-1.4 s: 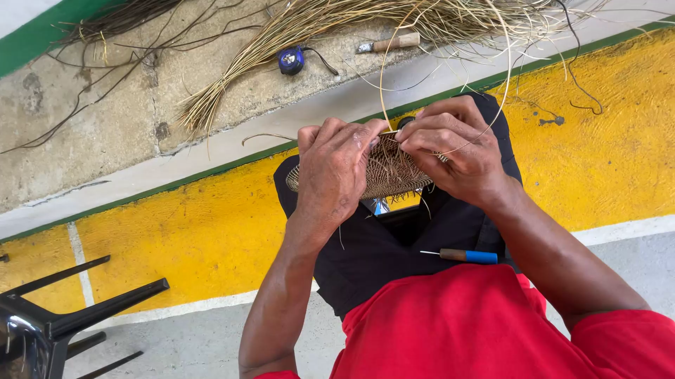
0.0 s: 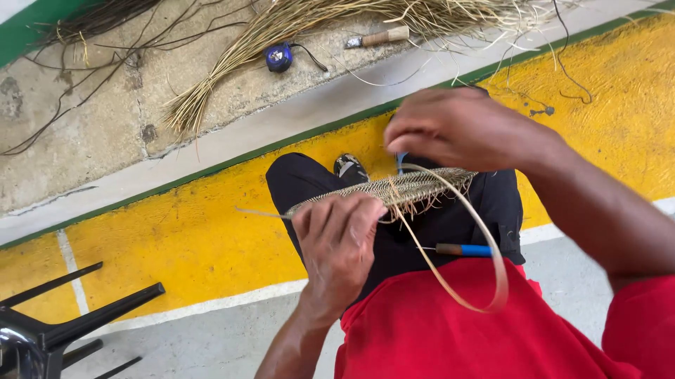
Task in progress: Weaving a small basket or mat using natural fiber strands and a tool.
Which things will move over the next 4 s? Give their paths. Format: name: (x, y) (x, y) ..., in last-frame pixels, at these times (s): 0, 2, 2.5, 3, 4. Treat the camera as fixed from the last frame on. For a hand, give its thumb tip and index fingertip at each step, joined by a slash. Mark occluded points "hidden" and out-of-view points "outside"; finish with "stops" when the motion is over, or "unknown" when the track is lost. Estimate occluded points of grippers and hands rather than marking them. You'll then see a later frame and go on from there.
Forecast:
round woven fiber mat: (380, 194) (394, 197) (402, 194) (395, 192) (386, 203)
pale fiber weaving strand: (496, 293) (398, 108) hidden hidden (560, 129)
left hand: (377, 213)/(378, 203) (400, 188)/(424, 169) (406, 186)/(435, 168) (401, 161)/(415, 140) (396, 179)/(411, 152)
right hand: (398, 159)/(397, 152) (379, 21)/(381, 43) unknown

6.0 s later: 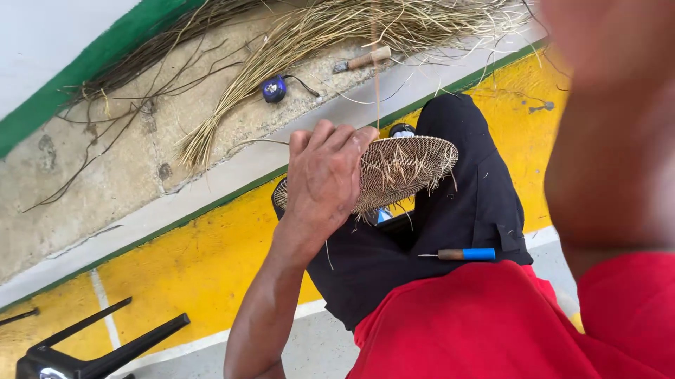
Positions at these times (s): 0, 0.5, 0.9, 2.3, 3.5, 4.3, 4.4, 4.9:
round woven fiber mat: (367, 177) (362, 179) (362, 178) (369, 192) (371, 193) (367, 197) stops
pale fiber weaving strand: (377, 68) (390, 38) (428, 34) (445, 230) (371, 123) (413, 77) (410, 78) (440, 110)
left hand: (363, 152)/(374, 131) (362, 153)/(371, 128) (362, 155)/(372, 131) (372, 204)/(369, 191) (363, 188)/(370, 163) (367, 180)/(371, 158) stops
right hand: (425, 79)/(445, 45) (393, 161)/(397, 152) (390, 163)/(396, 151) (373, 159)/(371, 153) (360, 79)/(354, 55) (386, 181)/(389, 172) stops

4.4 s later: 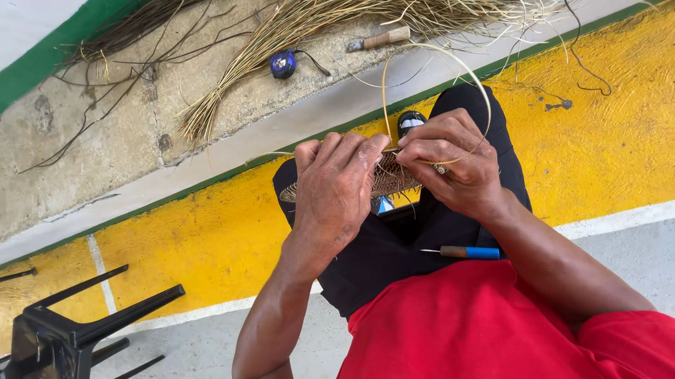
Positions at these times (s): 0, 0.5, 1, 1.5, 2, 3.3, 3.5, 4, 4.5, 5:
round woven fiber mat: (378, 178) (378, 180) (377, 179) (356, 184) (366, 183) (370, 192) (373, 189) (378, 190) (379, 179) (374, 184)
pale fiber weaving strand: (438, 48) (466, 88) (421, 60) (469, 308) (437, 260) (452, 227) (450, 221) (384, 145) (390, 95) (441, 40)
left hand: (379, 160)/(385, 135) (381, 162)/(388, 137) (379, 159)/(374, 151) (390, 213)/(380, 199) (391, 222)/(374, 209) (374, 193)/(371, 183) (375, 183)/(375, 172) (376, 177)/(376, 162) (370, 157)/(377, 136) (353, 160)/(384, 128)
right hand: (399, 163)/(404, 152) (397, 160)/(400, 150) (397, 165)/(398, 155) (392, 196)/(394, 185) (408, 129)/(401, 116) (429, 166)/(413, 164) (406, 149)/(396, 144) (317, 25)/(313, 19) (442, 59)/(458, 35) (416, 157)/(421, 149)

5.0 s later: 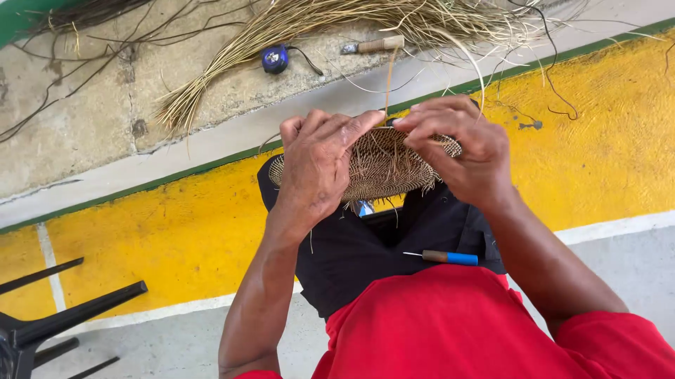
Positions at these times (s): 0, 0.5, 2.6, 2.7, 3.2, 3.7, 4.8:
round woven fiber mat: (366, 166) (361, 167) (379, 166) (375, 167) (368, 169) (369, 170) (385, 168)
pale fiber weaving strand: (438, 32) (424, 40) (393, 88) (379, 19) (426, 62) (435, 204) (366, 107)
left hand: (348, 143)/(379, 112) (351, 145)/(381, 111) (370, 148)/(381, 124) (367, 148)/(380, 124) (369, 146)/(380, 122) (366, 168)/(380, 139) (377, 164)/(377, 151)
right hand: (407, 143)/(413, 134) (393, 145)/(398, 139) (404, 28)/outside (430, 123)/(457, 82) (402, 154)/(404, 149) (410, 146)/(397, 137) outside

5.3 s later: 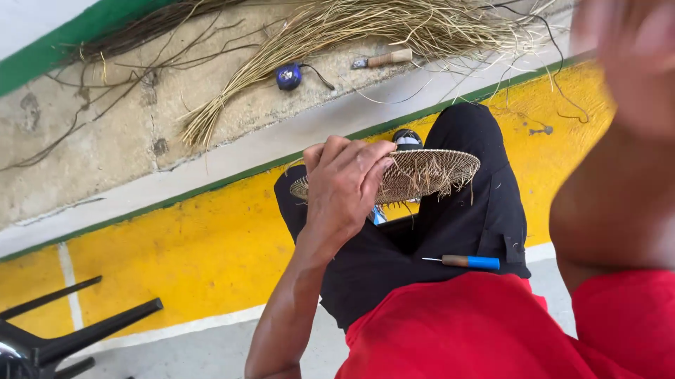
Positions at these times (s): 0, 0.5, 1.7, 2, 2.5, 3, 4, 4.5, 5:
round woven fiber mat: (386, 176) (376, 181) (376, 185) (375, 197) (355, 190) (375, 189) (382, 177) (392, 182) (385, 175)
pale fiber weaving strand: (393, 90) (416, 64) (450, 92) (434, 222) (417, 301) (424, 187) (401, 206) (332, 113) (371, 94)
left hand: (392, 163)/(390, 145) (394, 165)/(388, 144) (380, 171)/(389, 136) (378, 199)/(377, 171) (380, 224)/(379, 215) (379, 186)/(375, 175) (367, 184)/(377, 162) (371, 187)/(384, 167) (367, 171)/(373, 151)

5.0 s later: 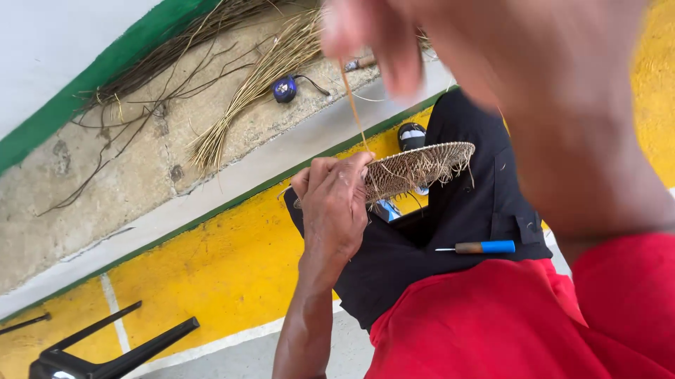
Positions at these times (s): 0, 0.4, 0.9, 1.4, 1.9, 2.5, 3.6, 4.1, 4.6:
round woven fiber mat: (383, 176) (374, 185) (372, 188) (369, 189) (371, 195) (374, 189) (375, 196) (361, 208) (366, 204)
pale fiber weaving strand: (352, 103) (398, 133) (408, 116) (418, 112) (427, 125) (367, 166) (312, 159) (358, 154) (360, 169)
left hand: (366, 174)/(368, 154) (367, 179)/(371, 154) (366, 180)/(371, 156) (367, 180)/(371, 153) (367, 187)/(366, 157) (369, 206)/(369, 176) (340, 233)/(328, 216) (372, 243)/(354, 224) (368, 245)/(341, 233)
right hand: (361, 40)/(361, 28) (401, 181)/(401, 174) (399, 179)/(401, 170) (395, 172)/(393, 166) (394, 187)/(385, 178) (358, 122)/(360, 122) (355, 163)/(352, 152) (421, 230)/(402, 219) (427, 239)/(403, 225)

